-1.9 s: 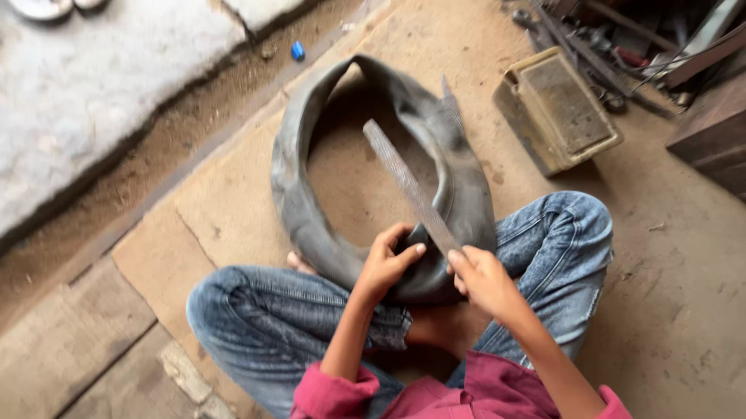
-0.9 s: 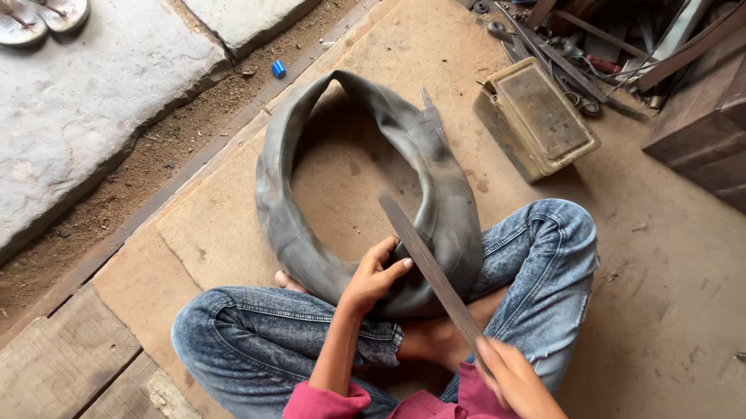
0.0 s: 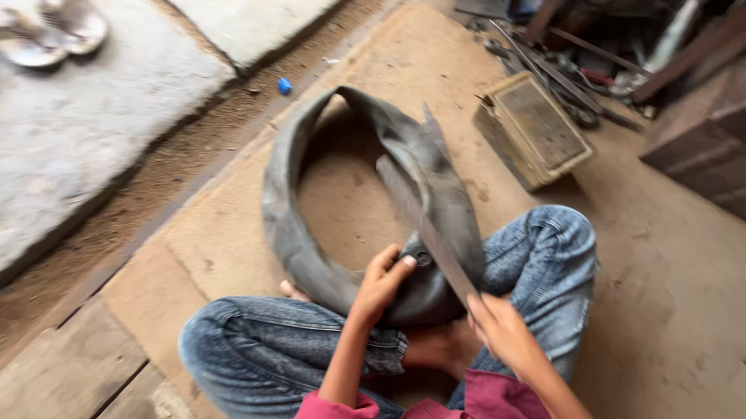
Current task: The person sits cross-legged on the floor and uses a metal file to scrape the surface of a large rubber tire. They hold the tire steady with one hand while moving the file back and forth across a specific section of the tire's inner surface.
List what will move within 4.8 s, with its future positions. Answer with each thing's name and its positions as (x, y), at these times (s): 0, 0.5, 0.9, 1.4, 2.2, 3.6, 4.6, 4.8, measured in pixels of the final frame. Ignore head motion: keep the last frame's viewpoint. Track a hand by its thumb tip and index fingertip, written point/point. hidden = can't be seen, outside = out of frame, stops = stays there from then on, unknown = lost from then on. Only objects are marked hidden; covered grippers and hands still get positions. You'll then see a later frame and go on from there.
gray rubber inner tube: (446, 209) (455, 214) (460, 205) (448, 184) (418, 210) (435, 203) stops
long metal file with blunt tip: (428, 233) (422, 222) (470, 271) (512, 253) (470, 194) (406, 226) (445, 296) (405, 224)
left hand: (411, 262)/(411, 265) (410, 256)/(413, 267) (412, 237)/(419, 236) (448, 251)/(435, 232) (363, 232)/(373, 259) (408, 268)/(407, 262) (407, 261)/(407, 247) (407, 262)/(406, 249)
right hand: (477, 303)/(478, 328) (454, 281)/(452, 305) (520, 354)/(516, 376) (544, 346)/(534, 364) (484, 235)/(470, 243) (460, 290)/(461, 318) (496, 373)/(499, 403) (447, 289)/(448, 319)

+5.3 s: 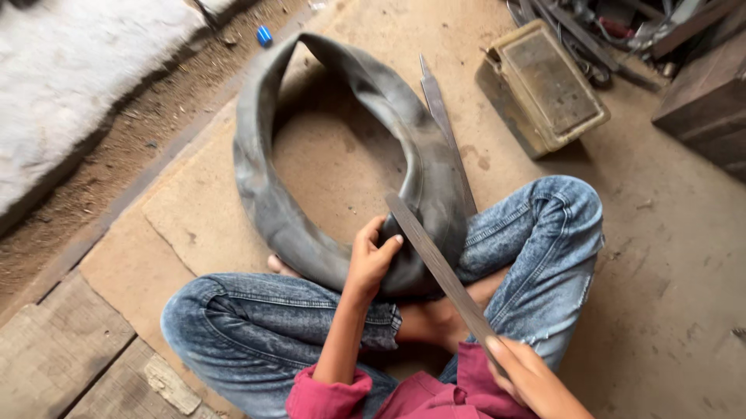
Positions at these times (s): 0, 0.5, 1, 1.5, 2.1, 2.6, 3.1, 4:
long metal file with blunt tip: (441, 270) (439, 250) (417, 213) (412, 185) (428, 172) (425, 222) (456, 275) (438, 254)
left hand: (404, 237)/(404, 219) (402, 232)/(403, 216) (404, 231)/(405, 216) (409, 229)/(407, 223) (419, 227)/(412, 229) (416, 220)/(408, 227) (411, 218)/(408, 226) (399, 230)/(396, 228)
right hand: (493, 344)/(494, 370) (491, 322)/(496, 354) (467, 285)/(465, 305) (453, 252)/(450, 275) (459, 227)/(456, 252) (466, 289)/(467, 316) (494, 325)/(497, 353) (490, 327)/(489, 359)

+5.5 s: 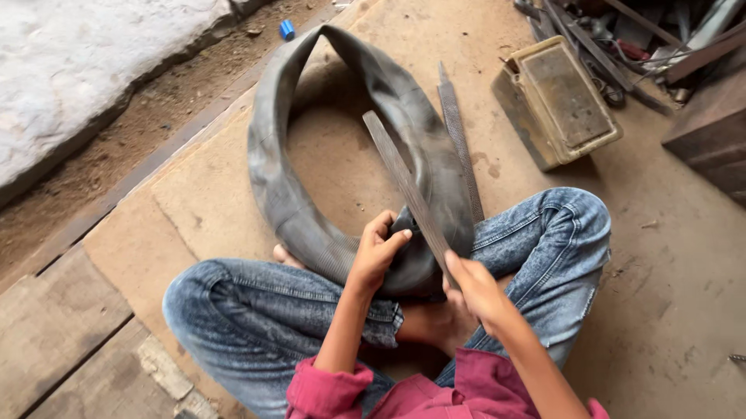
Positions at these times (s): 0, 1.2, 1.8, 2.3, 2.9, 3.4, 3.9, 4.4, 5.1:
long metal file with blunt tip: (410, 191) (419, 188) (417, 192) (440, 250) (445, 257) (457, 283) (443, 243) (419, 186) (424, 180)
right hand: (454, 255)/(451, 288) (450, 255)/(446, 286) (445, 262)/(443, 295) (478, 323)/(484, 359) (491, 333)/(492, 367) (498, 365)/(497, 402) (488, 324)/(494, 364) (463, 258)/(459, 291) (459, 250)/(455, 282)

